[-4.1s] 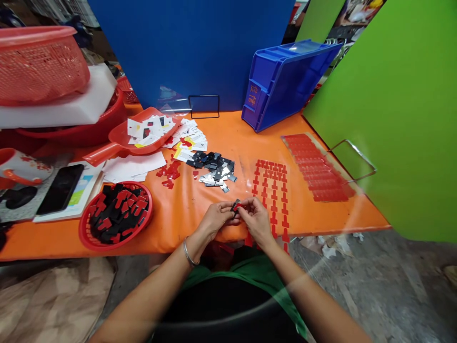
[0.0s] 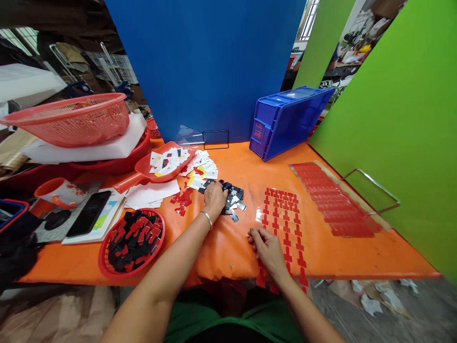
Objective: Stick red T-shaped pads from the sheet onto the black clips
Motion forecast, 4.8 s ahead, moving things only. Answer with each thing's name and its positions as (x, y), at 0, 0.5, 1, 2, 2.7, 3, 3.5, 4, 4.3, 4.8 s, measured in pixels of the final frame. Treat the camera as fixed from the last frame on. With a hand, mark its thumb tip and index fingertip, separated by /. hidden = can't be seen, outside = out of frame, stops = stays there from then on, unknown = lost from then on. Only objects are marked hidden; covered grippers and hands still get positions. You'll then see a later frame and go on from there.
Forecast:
black clip: hidden (211, 201) (238, 247) (230, 243) (216, 236) (218, 232) (271, 190) (270, 190) (266, 213) (256, 232)
red T-shaped pad: hidden hidden hidden hidden hidden hidden hidden (298, 196) (282, 214) (261, 231)
left hand: (226, 190)/(222, 188) (214, 202)/(217, 204) (236, 240)/(240, 249) (226, 244)/(228, 243) (220, 237)/(219, 235) (224, 232)/(220, 230) (274, 193)/(271, 192) (272, 193)/(271, 191) (267, 218)/(265, 212) (260, 239)/(258, 232)
right hand: (252, 228)/(249, 237) (249, 230)/(248, 238) (244, 233)/(242, 234) (241, 248)/(229, 238) (290, 201)/(286, 203) (286, 201)/(284, 201) (286, 200)/(281, 202) (296, 196)/(295, 198) (280, 215)/(284, 216) (260, 233)/(265, 233)

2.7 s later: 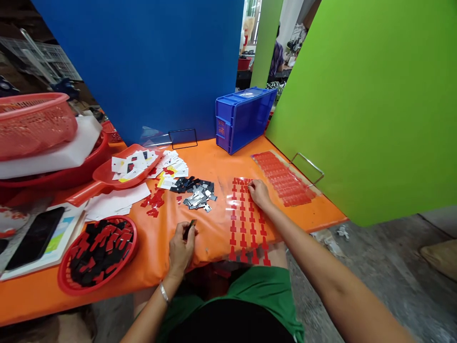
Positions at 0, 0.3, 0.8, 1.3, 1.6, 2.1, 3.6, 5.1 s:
black clip: (189, 229) (191, 224) (235, 179) (235, 180) (232, 200) (224, 218) stops
red T-shaped pad: hidden hidden hidden (256, 181) (243, 198) (228, 215) stops
left hand: (193, 228)/(192, 227) (196, 222)/(193, 222) (238, 182)/(235, 181) (237, 182)/(236, 180) (233, 203)/(231, 199) (228, 222)/(226, 217) stops
right hand: (251, 187)/(249, 189) (250, 187)/(248, 188) (249, 186)/(245, 188) (255, 181)/(255, 183) (241, 198)/(246, 199) (227, 217)/(232, 216) (227, 217)/(231, 216) (230, 212)/(230, 214)

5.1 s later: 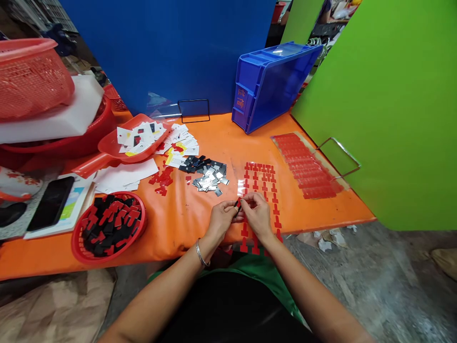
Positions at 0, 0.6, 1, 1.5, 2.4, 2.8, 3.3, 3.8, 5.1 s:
black clip: (237, 204) (237, 206) (203, 203) (114, 208) hidden hidden hidden hidden hidden
red T-shaped pad: (239, 203) (239, 206) (203, 202) hidden hidden hidden hidden hidden hidden
black clip: hidden hidden hidden hidden (198, 188) (206, 185) (237, 180) (260, 167) (256, 177)
red T-shaped pad: hidden hidden hidden hidden hidden hidden hidden (271, 169) (274, 182)
left hand: (240, 208)/(239, 205) (241, 207)/(240, 205) (197, 206)/(203, 203) (111, 212)/(115, 202) (203, 190)/(202, 183) (205, 187)/(204, 185) (236, 183)/(234, 182) (261, 170)/(260, 169) (259, 180)/(258, 175)
right hand: (244, 199)/(243, 201) (240, 199)/(242, 204) (241, 198)/(241, 204) (217, 189)/(216, 191) (240, 186)/(238, 186) (280, 174)/(277, 175) (271, 175)/(268, 175) (272, 174)/(268, 175) (274, 181)/(278, 180)

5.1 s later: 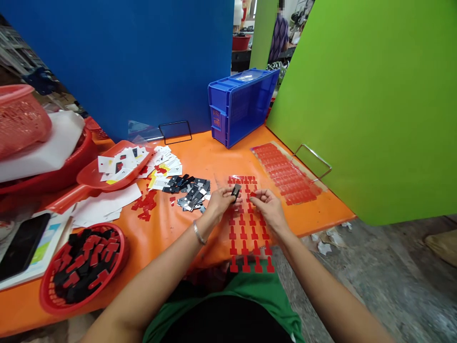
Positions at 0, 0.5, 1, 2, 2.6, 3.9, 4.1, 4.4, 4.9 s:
black clip: (236, 191) (218, 220) (216, 222) (216, 220) (217, 221) (206, 224) (130, 228) (78, 248) hidden
red T-shaped pad: (253, 194) (222, 219) (220, 219) (221, 218) (219, 221) (208, 222) (132, 226) hidden hidden
left hand: (239, 194)/(238, 189) (219, 230)/(221, 221) (219, 230)/(220, 221) (219, 226)/(220, 222) (220, 226)/(220, 222) (201, 225)/(206, 221) (126, 233)/(133, 225) (87, 246)/(92, 237) (181, 229)/(185, 225)
right hand: (252, 194)/(257, 192) (220, 222)/(226, 219) (218, 222)/(225, 219) (220, 223)/(223, 221) (221, 216)/(223, 217) (222, 213)/(223, 220) (216, 219)/(220, 222) (209, 217)/(208, 220) (194, 204)/(192, 205)

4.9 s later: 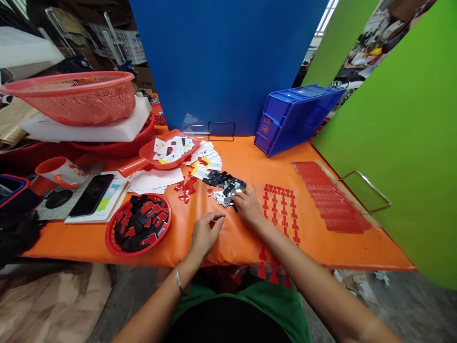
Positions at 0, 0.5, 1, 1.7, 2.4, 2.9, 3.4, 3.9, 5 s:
black clip: (235, 205) (224, 211) (253, 192) (265, 179) (265, 179) (249, 220) (245, 224) stops
red T-shaped pad: hidden hidden hidden (273, 186) (281, 183) (265, 216) (250, 223) stops
left hand: (223, 218)/(226, 216) (228, 209)/(232, 208) (262, 195)/(258, 196) (268, 181)/(267, 180) (268, 181)/(267, 179) (252, 225)/(251, 217) (249, 234)/(248, 223) (247, 234)/(248, 223) (247, 229)/(248, 224)
right hand: (233, 199)/(230, 200) (236, 213)/(232, 214) (276, 186)/(273, 187) (275, 186)/(271, 188) (283, 184)/(283, 186) (263, 216)/(268, 215) (249, 225)/(254, 225) (248, 225)/(253, 224) (252, 221)/(252, 223)

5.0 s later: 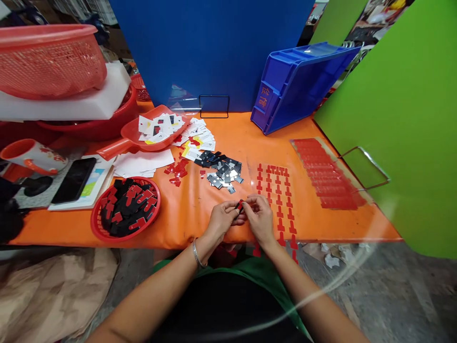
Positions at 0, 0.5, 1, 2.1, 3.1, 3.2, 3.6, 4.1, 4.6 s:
black clip: (239, 206) (239, 206) (240, 206) (115, 188) hidden hidden hidden hidden hidden
black clip: hidden hidden hidden (221, 174) (226, 203) (226, 203) (231, 188) (268, 158) (269, 157)
left hand: (241, 210)/(241, 205) (243, 210)/(241, 205) (244, 210)/(243, 206) (119, 191)/(120, 181) (223, 203)/(225, 204) (223, 203)/(225, 204) (231, 190)/(230, 191) (268, 160)/(267, 161) (271, 159)/(269, 159)
right hand: (245, 201)/(246, 204) (242, 201)/(247, 203) (244, 198)/(244, 208) (220, 176)/(219, 172) (235, 206)/(225, 198) (235, 207)/(225, 199) (274, 174)/(269, 173) (277, 167)/(276, 166) (277, 166)/(273, 167)

